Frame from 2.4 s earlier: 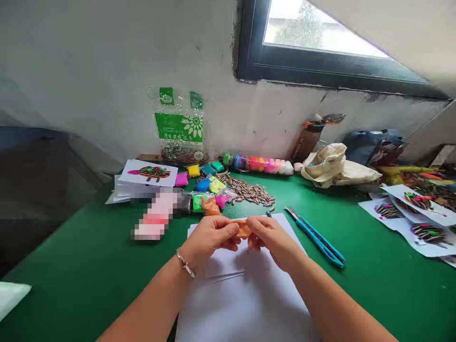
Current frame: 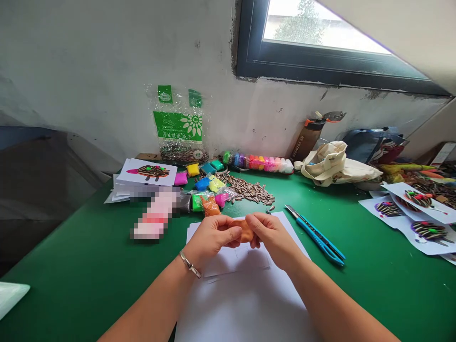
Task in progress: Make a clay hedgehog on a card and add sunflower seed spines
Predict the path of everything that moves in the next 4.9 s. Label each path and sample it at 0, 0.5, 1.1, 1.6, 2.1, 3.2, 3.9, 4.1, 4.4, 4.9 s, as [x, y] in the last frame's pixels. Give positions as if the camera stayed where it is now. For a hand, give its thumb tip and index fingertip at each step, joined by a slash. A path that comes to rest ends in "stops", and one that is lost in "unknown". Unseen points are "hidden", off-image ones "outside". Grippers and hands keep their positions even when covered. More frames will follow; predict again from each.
left hand: [248, 228]/[244, 229] [249, 225]/[248, 237] [242, 218]/[238, 228] [240, 216]/[240, 221] [243, 218]/[243, 226] [245, 223]/[240, 234] [243, 221]/[239, 231] stops
right hand: [245, 216]/[249, 234] [243, 222]/[248, 234] [241, 228]/[243, 236] [247, 222]/[249, 237] [247, 218]/[251, 232] [244, 229]/[241, 226] [244, 228]/[236, 223] [240, 233]/[233, 229] [241, 234]/[244, 240] [246, 227]/[243, 228]

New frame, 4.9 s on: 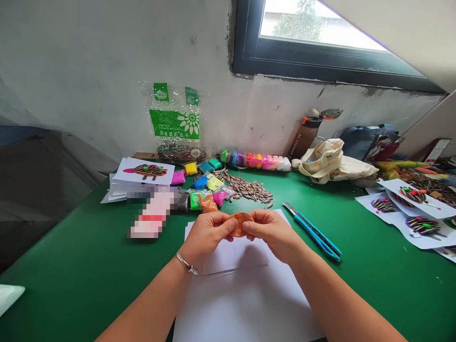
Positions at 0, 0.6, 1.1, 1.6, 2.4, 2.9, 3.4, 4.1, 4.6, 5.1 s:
orange clay piece: [241, 224] [243, 233] [240, 226] [238, 226] [236, 227] [229, 240] [227, 239] [228, 241] [233, 238] [233, 238]
left hand: [243, 221]/[240, 228] [243, 222]/[241, 232] [240, 217]/[239, 222] [242, 229]/[241, 221] [233, 218]/[232, 216] [223, 225]/[222, 226] [220, 228]/[224, 227] [221, 236]/[219, 237] [222, 235]/[221, 235] [221, 235]/[222, 235]
right hand: [243, 225]/[241, 225] [245, 218]/[247, 229] [239, 230]/[242, 223] [238, 230]/[238, 217] [239, 226]/[241, 226] [231, 239]/[234, 242] [232, 235]/[234, 238] [232, 233]/[233, 233] [243, 230]/[240, 223] [248, 232]/[240, 222]

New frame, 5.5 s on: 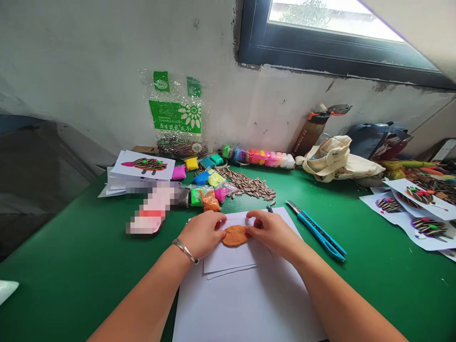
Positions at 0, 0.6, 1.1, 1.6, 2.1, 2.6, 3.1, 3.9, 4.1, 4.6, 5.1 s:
left hand: [224, 232]/[225, 228] [224, 232]/[226, 227] [224, 231]/[227, 226] [223, 231]/[227, 226] [224, 231]/[227, 225] [224, 231]/[227, 225] [224, 231]/[227, 224] [224, 228]/[228, 224] [231, 236]/[227, 230] [231, 237]/[229, 226] [236, 240]/[228, 233]
right hand: [250, 227]/[245, 220] [247, 227]/[249, 232] [251, 224]/[251, 229] [263, 230]/[253, 229] [265, 241]/[250, 232] [266, 244]/[252, 240] [264, 246]/[253, 250] [259, 251]/[245, 251] [259, 251]/[247, 253] [256, 256]/[241, 252] [257, 253]/[244, 252]

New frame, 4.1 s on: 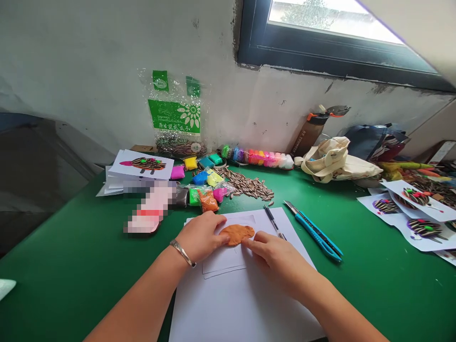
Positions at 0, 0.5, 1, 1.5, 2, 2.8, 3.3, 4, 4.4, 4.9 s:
right hand: [257, 252]/[245, 253] [253, 256]/[239, 253] [254, 253]/[241, 253] [260, 252]/[245, 247] [263, 250]/[248, 244] [262, 250]/[249, 248] [260, 250]/[249, 253] [262, 245]/[253, 249] [264, 236]/[251, 229] [263, 235]/[248, 224]

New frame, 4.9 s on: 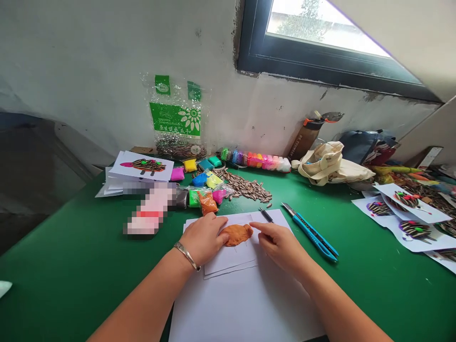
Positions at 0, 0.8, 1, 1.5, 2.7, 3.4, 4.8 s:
right hand: [261, 237]/[247, 225] [259, 238]/[244, 227] [261, 236]/[248, 226] [262, 236]/[248, 227] [261, 236]/[250, 237] [255, 235]/[238, 232] [260, 234]/[241, 226]

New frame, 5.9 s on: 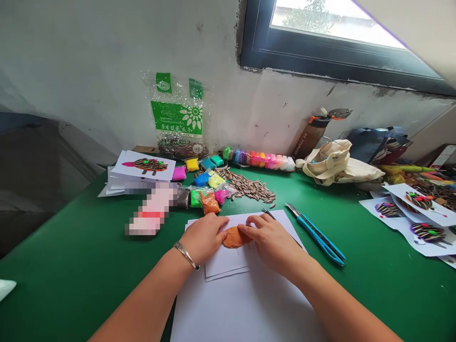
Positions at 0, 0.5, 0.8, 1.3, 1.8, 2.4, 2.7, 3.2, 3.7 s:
left hand: [227, 231]/[230, 226] [224, 227]/[230, 232] [222, 235]/[233, 235] [224, 236]/[234, 235] [220, 237]/[236, 232] [220, 241]/[236, 235] [221, 240]/[238, 231] [221, 239]/[236, 232] [223, 233]/[235, 232]
right hand: [257, 234]/[240, 233] [262, 238]/[242, 235] [261, 236]/[242, 231] [261, 237]/[240, 227] [258, 235]/[238, 225] [255, 235]/[238, 228] [255, 235]/[239, 229] [258, 262]/[235, 250] [258, 259]/[238, 251]

